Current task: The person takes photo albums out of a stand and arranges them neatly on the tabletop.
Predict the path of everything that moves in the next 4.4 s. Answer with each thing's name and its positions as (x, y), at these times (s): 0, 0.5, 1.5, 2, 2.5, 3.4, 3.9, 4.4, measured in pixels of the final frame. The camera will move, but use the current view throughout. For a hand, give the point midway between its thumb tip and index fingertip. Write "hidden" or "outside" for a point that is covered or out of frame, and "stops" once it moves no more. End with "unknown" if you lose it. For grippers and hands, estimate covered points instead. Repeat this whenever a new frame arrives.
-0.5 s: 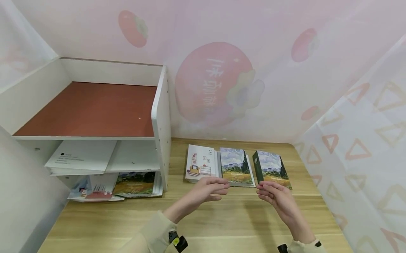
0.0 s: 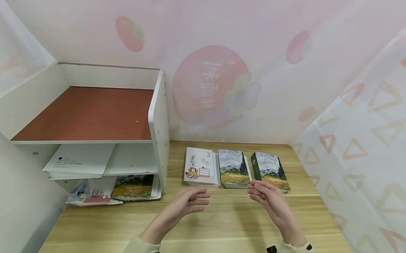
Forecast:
left hand: (199, 187) (182, 192) (134, 191) (108, 192) (80, 186) (57, 169) (56, 168) (53, 175)
right hand: (246, 182) (228, 187) (186, 192) (166, 191) (151, 181) (121, 177) (117, 176) (112, 176)

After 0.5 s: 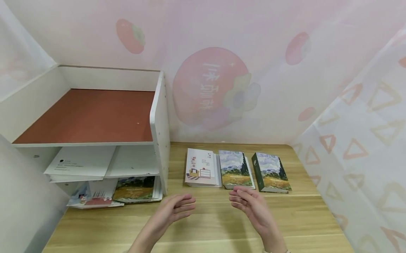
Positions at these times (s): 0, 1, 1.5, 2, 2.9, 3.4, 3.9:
left hand: (184, 193) (136, 193) (109, 194) (81, 188) (58, 171) (58, 171) (55, 178)
right hand: (230, 188) (187, 193) (168, 193) (153, 183) (122, 178) (118, 178) (113, 178)

